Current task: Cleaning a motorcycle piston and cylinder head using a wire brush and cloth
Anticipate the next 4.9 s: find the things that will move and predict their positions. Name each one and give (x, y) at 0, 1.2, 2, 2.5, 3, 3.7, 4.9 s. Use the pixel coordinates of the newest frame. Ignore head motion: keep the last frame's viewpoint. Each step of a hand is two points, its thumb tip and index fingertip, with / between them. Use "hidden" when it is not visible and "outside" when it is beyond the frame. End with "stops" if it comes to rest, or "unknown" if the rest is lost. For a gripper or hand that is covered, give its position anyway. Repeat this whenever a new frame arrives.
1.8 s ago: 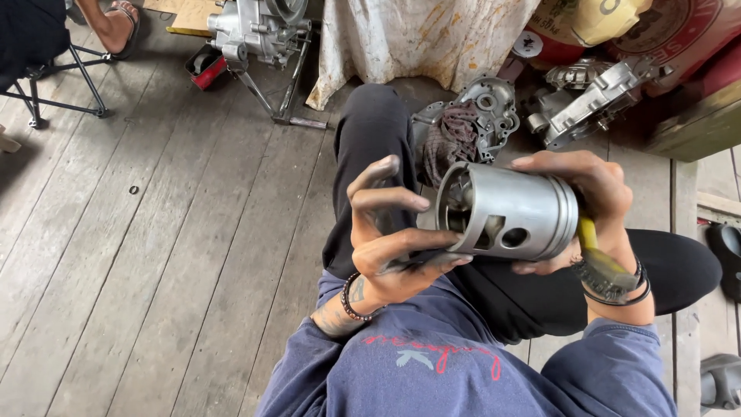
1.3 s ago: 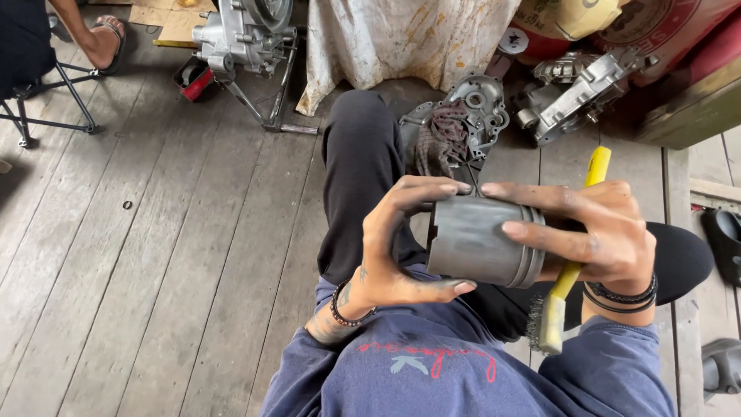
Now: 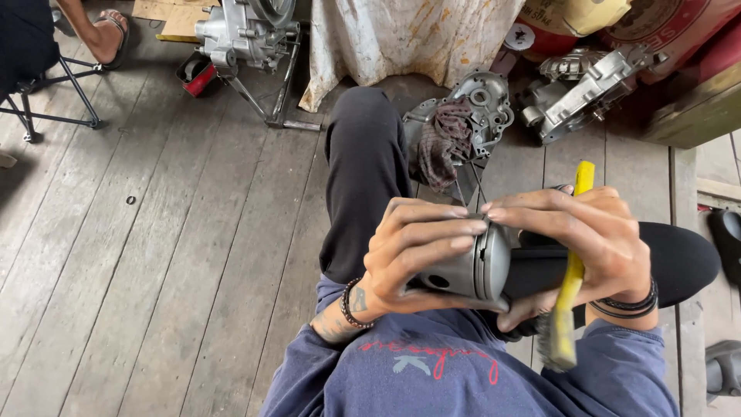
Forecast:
silver metal piston: (465, 262) (458, 210) (450, 212) (463, 223) (466, 229) (462, 227) (459, 236)
yellow-handled wire brush: (573, 266) (560, 176) (567, 185) (608, 168) (611, 165) (543, 216) (589, 187)
left hand: (488, 294)/(470, 241) (441, 258)/(452, 169) (466, 276)/(458, 166) (487, 239)/(485, 188) (486, 236)/(490, 196) (487, 230)/(487, 193) (482, 256)/(479, 198)
right hand: (497, 330)/(497, 213) (578, 303)/(568, 152) (506, 233)/(526, 206) (542, 177)/(578, 182) (531, 173)/(557, 193) (457, 260)/(489, 256) (507, 218)/(545, 236)

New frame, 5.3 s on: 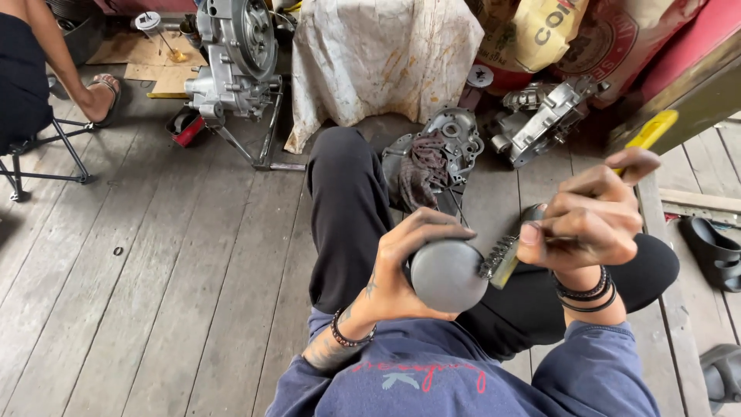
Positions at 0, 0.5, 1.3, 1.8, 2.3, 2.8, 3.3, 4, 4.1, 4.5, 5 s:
silver metal piston: (447, 273) (431, 225) (423, 217) (421, 206) (423, 207) (427, 213) (429, 216) (435, 216) (436, 220) (433, 225) (435, 229)
yellow-handled wire brush: (581, 197) (520, 184) (523, 191) (526, 187) (538, 181) (547, 176) (547, 194) (543, 203) (570, 175) (548, 199) (532, 213)
left hand: (470, 305)/(468, 235) (390, 218)/(434, 176) (430, 244)/(424, 177) (395, 219)/(403, 163) (417, 239)/(413, 164) (413, 242)/(423, 169) (413, 251)/(428, 178) (423, 238)/(429, 176) (431, 253)/(433, 177) (432, 269)/(434, 188) (426, 271)/(444, 187)
right hand: (529, 218)/(549, 239) (469, 240)/(496, 204) (452, 260)/(485, 215) (450, 253)/(487, 211) (458, 250)/(496, 208) (474, 240)/(513, 194) (459, 260)/(498, 225) (449, 271)/(491, 232) (476, 237)/(527, 196) (459, 270)/(499, 229) (461, 291)/(492, 241)

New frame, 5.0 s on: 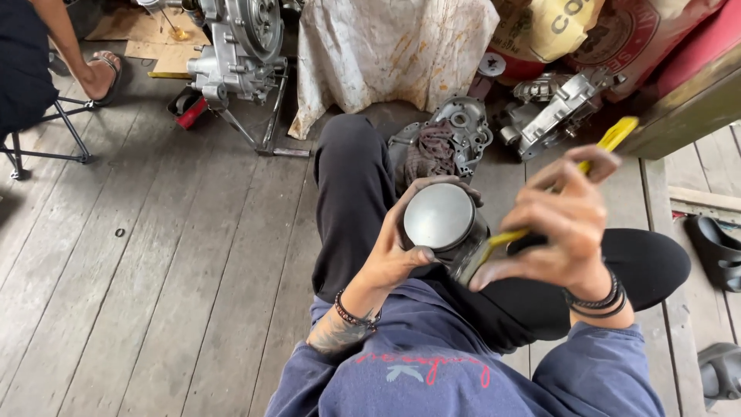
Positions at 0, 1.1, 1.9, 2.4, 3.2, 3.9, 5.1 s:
silver metal piston: (445, 222) (441, 207) (437, 207) (436, 211) (429, 214) stops
yellow-handled wire brush: (544, 208) (535, 200) (549, 186) (549, 186) (538, 194) (538, 200) (544, 196)
left hand: (435, 264)/(454, 180) (436, 235)/(437, 164) (427, 231)/(422, 164) (434, 247)/(427, 169) (427, 248)/(429, 172) (443, 256)/(426, 179) (441, 250)/(427, 174)
right hand: (469, 286)/(502, 236) (455, 266)/(492, 226) (463, 249)/(505, 206) (466, 259)/(507, 209) (465, 252)/(503, 206) (466, 275)/(504, 223) (461, 269)/(498, 223)

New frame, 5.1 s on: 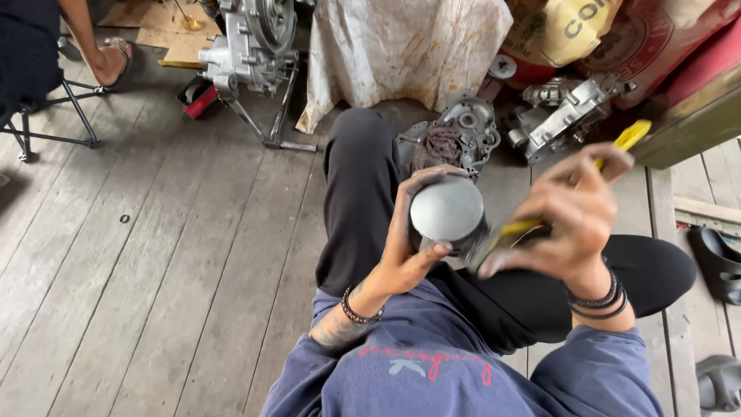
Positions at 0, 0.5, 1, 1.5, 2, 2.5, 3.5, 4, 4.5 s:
silver metal piston: (448, 215) (437, 214) (430, 212) (420, 207) (419, 205) (422, 212) (427, 234) (430, 215) (427, 206)
yellow-handled wire brush: (558, 200) (539, 207) (536, 211) (538, 203) (544, 201) (543, 198) (502, 206) (549, 175) (555, 180)
left hand: (455, 248)/(443, 174) (426, 241)/(428, 170) (415, 239)/(418, 170) (395, 237)/(401, 165) (392, 234)/(401, 163) (385, 240)/(409, 165) (363, 247)/(421, 176) (409, 249)/(419, 167) (414, 239)/(411, 168)
right hand: (472, 269)/(510, 225) (463, 270)/(501, 231) (459, 278)/(498, 236) (457, 270)/(500, 231) (459, 268)/(498, 228) (475, 276)/(511, 225) (512, 272)/(499, 220) (486, 243)/(516, 195) (469, 246)/(511, 204)

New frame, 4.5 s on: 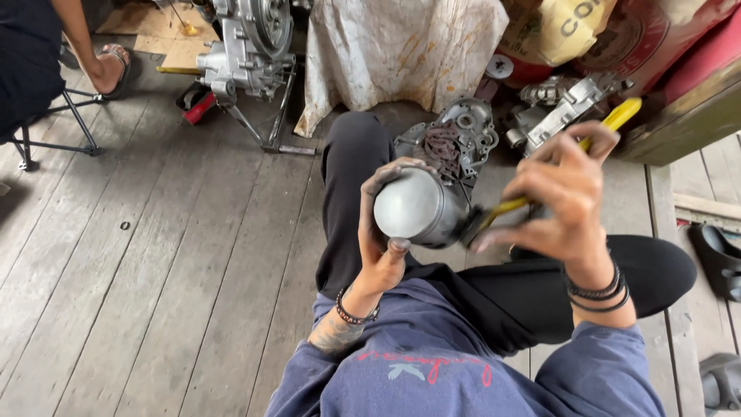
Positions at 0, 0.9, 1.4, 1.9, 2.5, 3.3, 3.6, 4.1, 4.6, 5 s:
silver metal piston: (420, 208) (427, 211) (429, 217) (420, 215) (413, 247) (411, 247) (414, 225) stops
yellow-handled wire brush: (549, 178) (522, 206) (532, 196) (531, 184) (530, 193) (520, 188) (506, 185) (506, 214) (507, 218) (504, 225)
left hand: (407, 243)/(403, 170) (430, 249)/(416, 181) (435, 256)/(423, 185) (435, 259)/(409, 186) (424, 312)/(426, 203) (363, 259)/(427, 199) (363, 195)/(426, 164) (388, 191)/(424, 165) (393, 201)/(435, 164) (411, 207)/(429, 162)
right hand: (464, 246)/(506, 204) (446, 277)/(489, 235) (466, 272)/(500, 222) (460, 255)/(494, 209) (473, 264)/(498, 216) (465, 253)/(489, 205) (471, 227)/(478, 184) (478, 234)/(462, 228) (486, 245)/(461, 240) (483, 255)/(465, 249)

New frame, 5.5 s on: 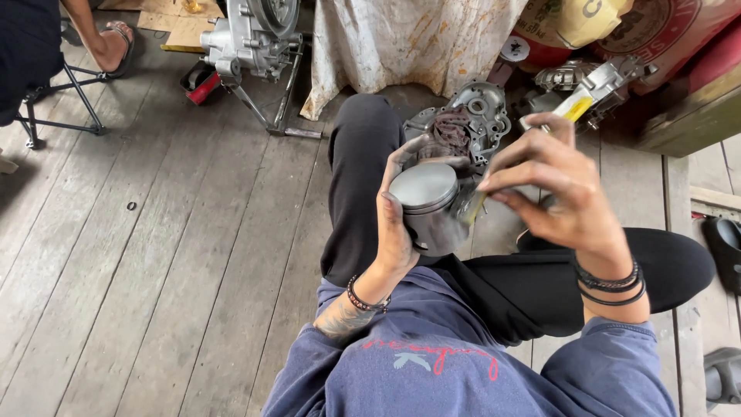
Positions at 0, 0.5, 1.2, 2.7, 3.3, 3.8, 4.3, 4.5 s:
silver metal piston: (428, 208) (424, 206) (425, 200) (421, 209) (397, 193) (495, 189) (492, 228) (477, 199)
yellow-handled wire brush: (523, 160) (530, 160) (543, 162) (569, 140) (447, 201) (549, 157) (522, 192) (581, 154)
left hand: (383, 199)/(424, 139) (416, 225)/(416, 156) (428, 213)/(410, 154) (398, 198)/(433, 144) (350, 183)/(376, 141) (479, 221)/(474, 166) (465, 225)/(474, 197) (442, 206)/(454, 177)
right hand: (486, 199)/(484, 194) (487, 196)/(490, 195) (490, 193)/(488, 195) (592, 140)/(553, 101) (405, 252)/(429, 156) (521, 189)/(511, 127) (513, 216)/(494, 149) (527, 203)/(523, 124)

